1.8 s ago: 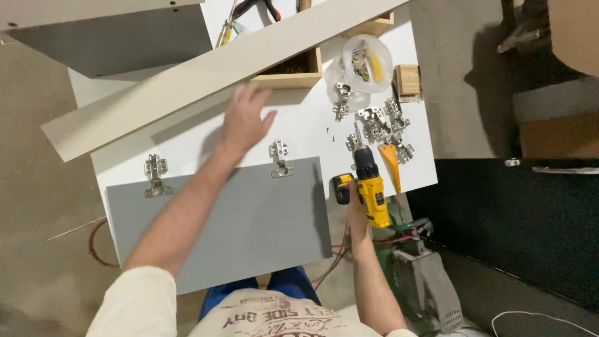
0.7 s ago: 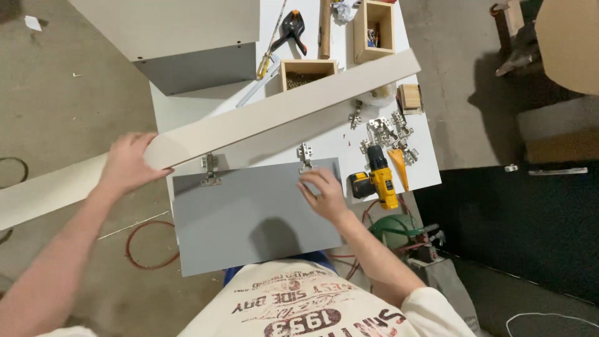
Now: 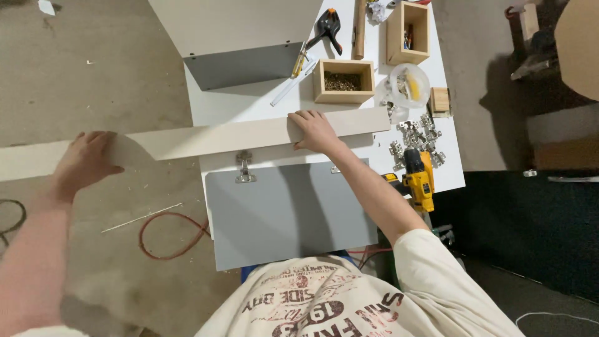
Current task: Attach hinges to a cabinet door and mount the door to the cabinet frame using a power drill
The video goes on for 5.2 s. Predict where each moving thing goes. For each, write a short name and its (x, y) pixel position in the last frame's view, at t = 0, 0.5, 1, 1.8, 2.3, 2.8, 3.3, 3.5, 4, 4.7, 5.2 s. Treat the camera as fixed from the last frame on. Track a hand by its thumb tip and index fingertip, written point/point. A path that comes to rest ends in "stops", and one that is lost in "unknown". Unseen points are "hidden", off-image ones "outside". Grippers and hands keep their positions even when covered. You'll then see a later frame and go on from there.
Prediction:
long beige wooden board: (168, 143) (178, 131) (208, 132) (208, 132) (208, 132) (223, 134) (227, 138) (233, 135) stops
yellow cordless drill: (417, 183) (417, 183) (417, 183) (417, 183) (417, 183) (417, 183) (417, 183) (417, 183) (408, 163) (372, 108) (365, 108)
gray cabinet door with hinges: (292, 213) (292, 213) (287, 211) (286, 196) (280, 196) (281, 198) (283, 198) (283, 192) stops
left hand: (120, 170)/(112, 135) (141, 154)/(139, 120) (223, 171)/(210, 165) (237, 161)/(224, 154) (314, 149)/(314, 134) (331, 135)/(320, 116) (333, 135)/(320, 123) (335, 133)/(323, 120) (335, 128)/(338, 122) stops
right hand: (295, 150)/(290, 115) (295, 140)/(298, 109) (336, 157)/(348, 160) (335, 145)/(349, 143) (334, 144)/(343, 132) (332, 146)/(340, 130) (336, 160)/(351, 140) (369, 208)/(370, 209) (394, 174)/(403, 168) (368, 127)/(377, 124) (365, 127)/(375, 122)

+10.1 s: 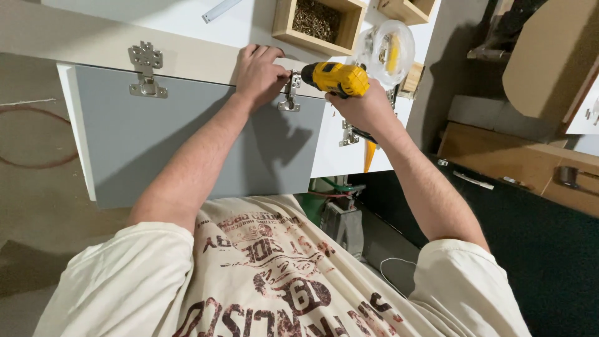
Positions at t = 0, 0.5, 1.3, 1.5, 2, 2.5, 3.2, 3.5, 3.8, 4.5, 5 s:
yellow cordless drill: (338, 79) (337, 76) (338, 78) (337, 78) (339, 79) (339, 77) (340, 77) (341, 75) (343, 121) (299, 170) (289, 174)
left hand: (290, 81)/(291, 75) (291, 79)/(291, 74) (291, 79)/(289, 72) (291, 78)/(290, 73) (291, 77)/(290, 74) (296, 71)/(283, 52) (284, 75)/(295, 64) (278, 75)/(293, 63) (294, 95)/(292, 71) (287, 98)/(292, 76) (290, 93)/(299, 76)
right hand: (331, 97)/(339, 94) (331, 96)/(340, 90) (332, 96)/(340, 91) (332, 95)/(340, 92) (333, 95)/(338, 86) (329, 94)/(341, 94) (331, 95)/(341, 86) (331, 96)/(343, 83) (328, 132)/(338, 128) (279, 156)/(278, 162) (270, 170)/(280, 165)

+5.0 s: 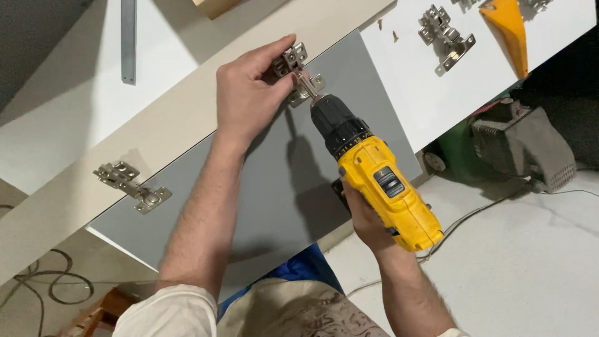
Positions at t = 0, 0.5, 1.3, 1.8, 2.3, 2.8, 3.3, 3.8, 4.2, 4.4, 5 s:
yellow cordless drill: (376, 178) (378, 171) (381, 169) stops
left hand: (300, 74)/(293, 39) (292, 78)/(296, 39) (294, 75)/(296, 39) (294, 77)/(297, 42) (298, 75)/(294, 40) (294, 74)/(293, 41) (295, 77)/(294, 42) (295, 75)/(293, 41) (295, 78)/(295, 37) (297, 80)/(300, 45) (296, 79)/(300, 49)
right hand: (347, 185)/(354, 176) (347, 174)/(344, 169) (343, 173)/(359, 155) (347, 171)/(357, 163) (340, 168)/(353, 157) (342, 167)/(351, 147) (340, 166)/(358, 152) (343, 166)/(360, 161) (333, 168)/(365, 163) (335, 171)/(359, 155) (342, 164)/(378, 157)

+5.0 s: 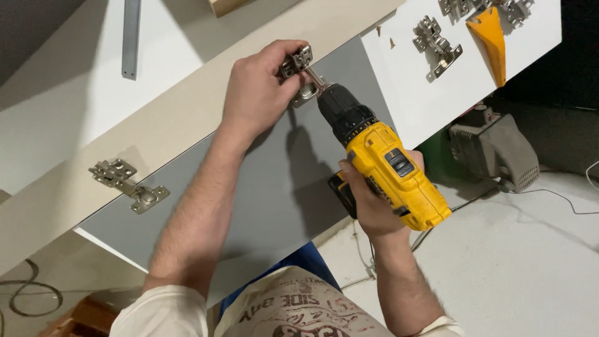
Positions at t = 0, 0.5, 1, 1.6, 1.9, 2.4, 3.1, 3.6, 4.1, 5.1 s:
yellow cordless drill: (387, 163) (383, 160) (387, 159) (386, 160) (387, 157) (387, 157) (387, 155) (385, 155) (386, 152) (387, 150)
right hand: (345, 162)/(382, 155) (343, 165)/(362, 149) (335, 171)/(353, 153) (343, 163)/(353, 164) (344, 161)/(360, 151) (342, 165)/(365, 149) (345, 159)/(363, 164) (344, 162)/(367, 137) (344, 160)/(359, 141) (345, 161)/(362, 138)

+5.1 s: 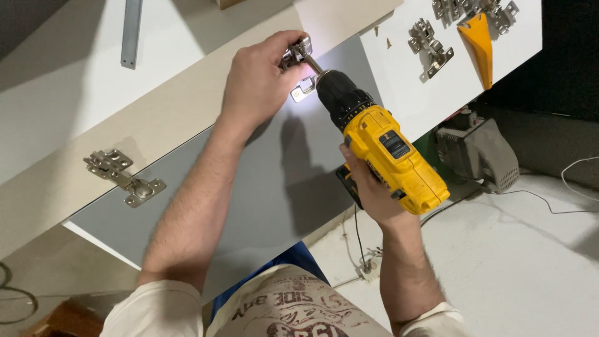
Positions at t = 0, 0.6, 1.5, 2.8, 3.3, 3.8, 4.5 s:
yellow cordless drill: (384, 146) (388, 142) (388, 141) (399, 248) (351, 273) (234, 281) (201, 254)
left hand: (301, 70)/(306, 44) (301, 68)/(308, 39) (303, 71)/(306, 45) (296, 65)/(284, 25) (111, 211)/(73, 196) (144, 183)/(114, 157) (145, 183)/(132, 140)
right hand: (343, 157)/(360, 135) (341, 153)/(360, 145) (348, 151)/(362, 131) (370, 250)/(370, 261) (327, 290)/(334, 290) (202, 294)/(218, 298) (175, 264)/(178, 250)

